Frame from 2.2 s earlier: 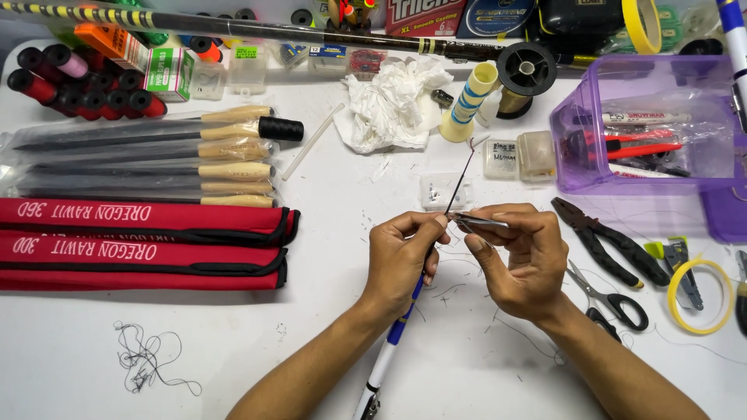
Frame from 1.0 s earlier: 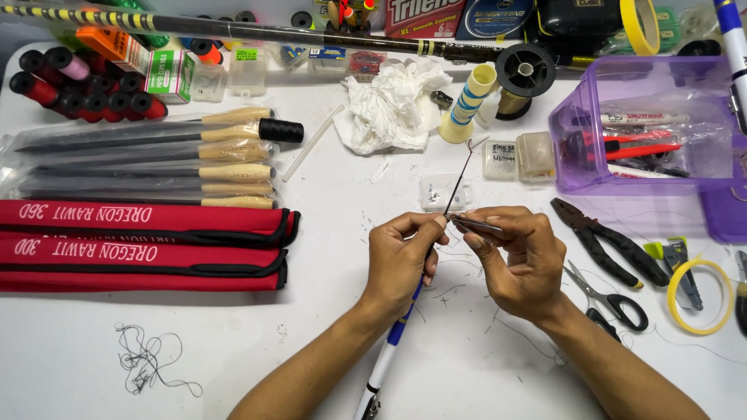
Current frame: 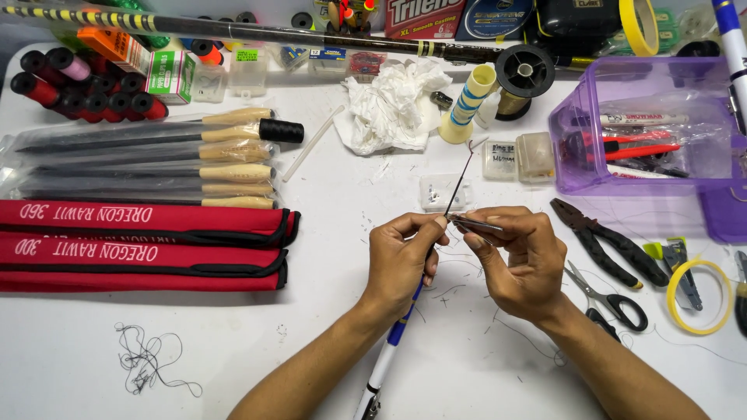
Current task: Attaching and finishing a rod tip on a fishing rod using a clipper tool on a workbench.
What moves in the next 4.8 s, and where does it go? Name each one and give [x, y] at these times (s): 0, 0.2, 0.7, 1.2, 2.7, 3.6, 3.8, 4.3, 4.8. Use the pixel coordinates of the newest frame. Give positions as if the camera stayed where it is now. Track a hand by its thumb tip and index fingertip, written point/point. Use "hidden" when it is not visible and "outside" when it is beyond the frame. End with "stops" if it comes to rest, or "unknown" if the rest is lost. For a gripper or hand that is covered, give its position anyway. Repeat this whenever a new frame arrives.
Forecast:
blue and white telescopic fishing rod: [402, 320] [402, 320] [402, 320] [401, 321] [386, 319] [354, 313] [361, 320] [365, 325] [365, 337]
silver nail clipper: [475, 225] [475, 225] [474, 225] [476, 224] [559, 216] [429, 298] [430, 295] [431, 293] [435, 288]
left hand: [441, 223]/[449, 218] [442, 223]/[449, 219] [441, 222]/[449, 218] [441, 222]/[449, 218] [423, 211]/[429, 209] [405, 216]/[410, 208] [412, 226]/[414, 218] [409, 232]/[412, 224] [412, 239]/[417, 232]
right hand: [472, 236]/[490, 221] [472, 235]/[488, 222] [471, 236]/[489, 221] [472, 236]/[492, 219] [549, 235]/[592, 211] [424, 312]/[430, 316] [426, 309]/[434, 312] [426, 308]/[436, 312] [430, 301]/[440, 306]

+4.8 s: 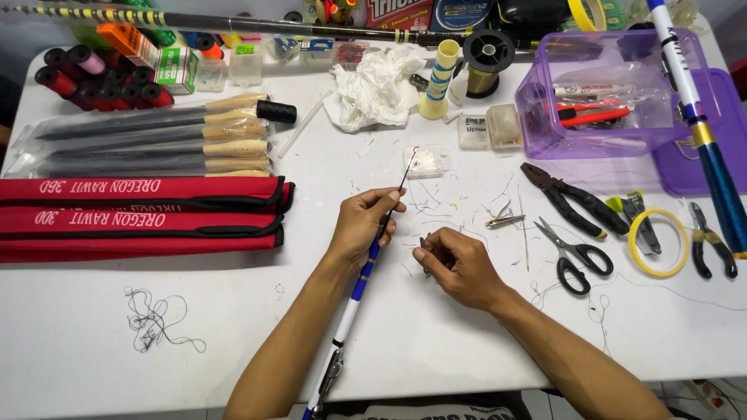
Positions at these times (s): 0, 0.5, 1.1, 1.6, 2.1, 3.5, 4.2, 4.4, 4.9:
blue and white telescopic fishing rod: [360, 288] [364, 291] [371, 296] [386, 316] [387, 321] [392, 328] [383, 332] [386, 331] [390, 327]
silver nail clipper: [424, 249] [427, 247] [433, 275] stops
left hand: [399, 196]/[404, 193] [405, 197]/[413, 197] [415, 206]/[417, 198] [440, 227]/[439, 222] [441, 231]/[444, 229] [436, 230]/[439, 232] [429, 249]/[433, 252] [428, 252]/[434, 264] [424, 253]/[434, 277]
right hand: [418, 253]/[427, 258] [421, 254]/[430, 258] [426, 252]/[432, 246] [467, 193]/[454, 199] [458, 204]/[447, 207] [464, 203]/[464, 208] [482, 189]/[483, 193] [494, 181]/[495, 186] [516, 174]/[518, 178]

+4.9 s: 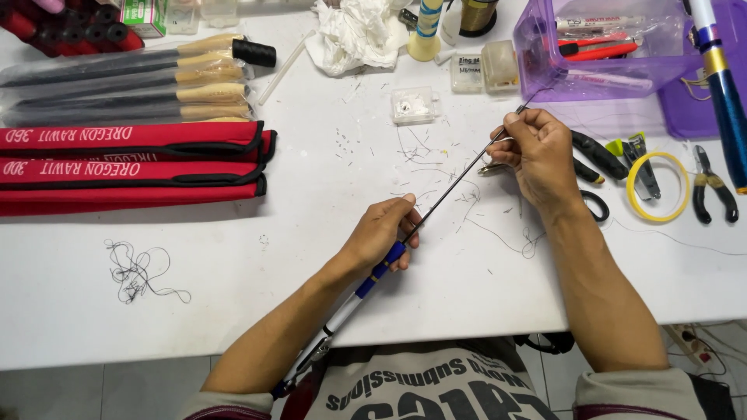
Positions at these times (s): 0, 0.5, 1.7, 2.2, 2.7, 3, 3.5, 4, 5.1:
blue and white telescopic fishing rod: [376, 275] [383, 277] [386, 272] [369, 271] [344, 249] [341, 247] [341, 244] [338, 243] [317, 226]
silver nail clipper: [417, 217] [417, 217] [417, 217] [417, 217] [417, 217] [417, 217] [417, 217] [417, 217] [424, 181]
gold-toned nail clipper: [493, 169] [493, 169] [493, 169] [493, 169] [493, 169] [491, 164] [496, 162] [511, 149] [511, 149]
left hand: [410, 197]/[420, 223] [417, 217]/[425, 231] [435, 219]/[441, 225] [413, 197]/[425, 177] [376, 172]/[385, 150] [371, 170]/[378, 147] [370, 168]/[378, 146] [368, 163]/[376, 142] [337, 145]/[343, 126]
right hand: [509, 114]/[512, 119] [544, 106]/[546, 111] [533, 113]/[532, 117] [436, 165]/[429, 164] [494, 148]/[504, 146] [498, 144]/[513, 145] [476, 164]/[494, 156] [447, 179]/[459, 169] [422, 198]/[425, 205]

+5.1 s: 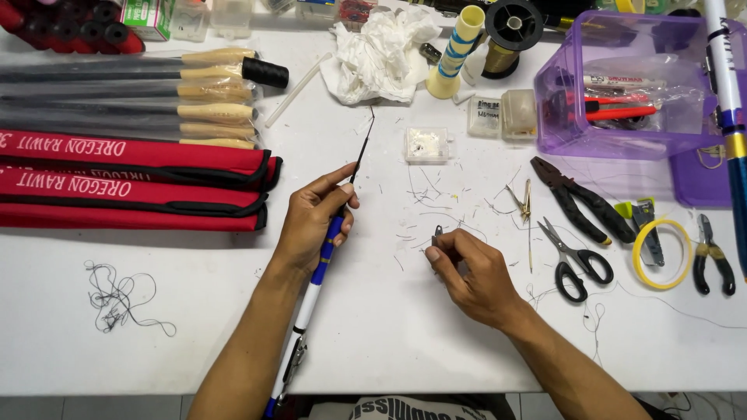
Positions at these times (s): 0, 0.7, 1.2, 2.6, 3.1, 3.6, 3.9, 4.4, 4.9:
blue and white telescopic fishing rod: [320, 271] [308, 266] [304, 268] [309, 272] [324, 283] [322, 285] [322, 286] [352, 295] [382, 292]
silver nail clipper: [438, 239] [374, 174] [363, 176] [399, 152] [437, 150] [433, 153] [432, 153] [452, 200] [471, 215]
left hand: [348, 188]/[355, 166] [332, 185]/[339, 161] [326, 186]/[334, 162] [334, 192]/[343, 168] [353, 203]/[363, 180] [352, 204]/[362, 184] [355, 203]/[361, 196] [395, 213]/[402, 210] [430, 216]/[436, 210]
right hand: [432, 251]/[434, 256] [376, 184]/[386, 162] [364, 186]/[373, 167] [403, 160]/[414, 146] [438, 155]/[453, 148] [435, 159]/[448, 152] [436, 158]/[449, 152] [447, 206]/[467, 195] [467, 222]/[490, 216]

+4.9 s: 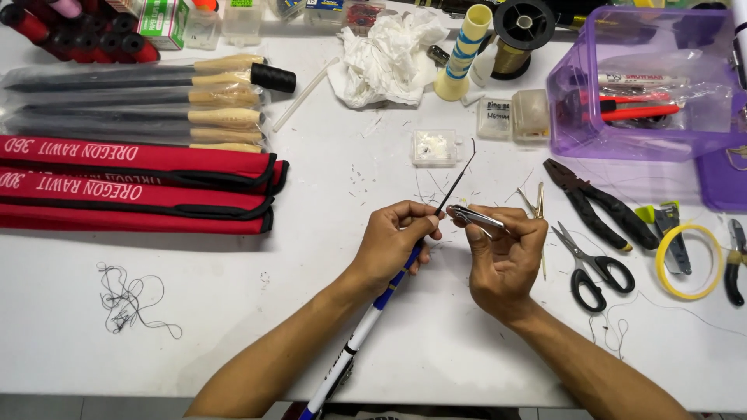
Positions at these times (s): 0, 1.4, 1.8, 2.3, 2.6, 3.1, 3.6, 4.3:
right hand: [472, 225]/[496, 219] [476, 240]/[505, 232] [473, 241]/[502, 233] [473, 243]/[503, 235] [473, 243]/[502, 235] [471, 242]/[500, 234] [471, 243]/[498, 235] [469, 241]/[495, 232]

